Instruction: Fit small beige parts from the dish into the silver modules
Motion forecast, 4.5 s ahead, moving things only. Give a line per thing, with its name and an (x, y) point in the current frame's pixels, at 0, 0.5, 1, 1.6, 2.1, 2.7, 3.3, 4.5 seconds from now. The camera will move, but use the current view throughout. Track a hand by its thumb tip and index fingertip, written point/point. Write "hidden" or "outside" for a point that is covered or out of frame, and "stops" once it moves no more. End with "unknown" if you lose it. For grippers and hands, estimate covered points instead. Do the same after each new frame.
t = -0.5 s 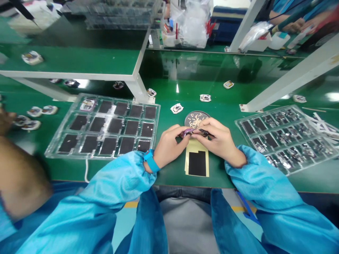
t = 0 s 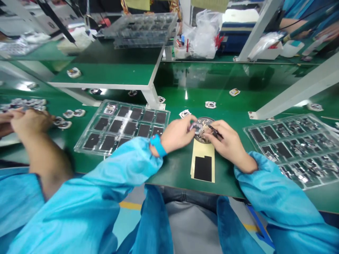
silver module with purple trim: (197, 128) (183, 112) (171, 98) stops
silver and white module: (160, 99) (160, 99) (191, 113) (193, 147) (191, 146) (188, 142) (187, 142) (186, 138)
black tweezers: (216, 132) (232, 130) (217, 140) (218, 140) (225, 137) (225, 139) (220, 142) (219, 139)
left hand: (194, 128)/(199, 121) (176, 97)/(172, 94) (188, 122)/(190, 110) (197, 158)/(197, 145) (198, 157)/(196, 145) (198, 145)/(197, 141) (197, 145)/(197, 141) (195, 136)/(197, 134)
right hand: (206, 135)/(206, 132) (236, 121)/(222, 133) (212, 143)/(213, 143) (212, 144)/(214, 141) (220, 139)/(222, 138) (217, 143)/(218, 140) (212, 144)/(212, 142) (214, 141)/(216, 139)

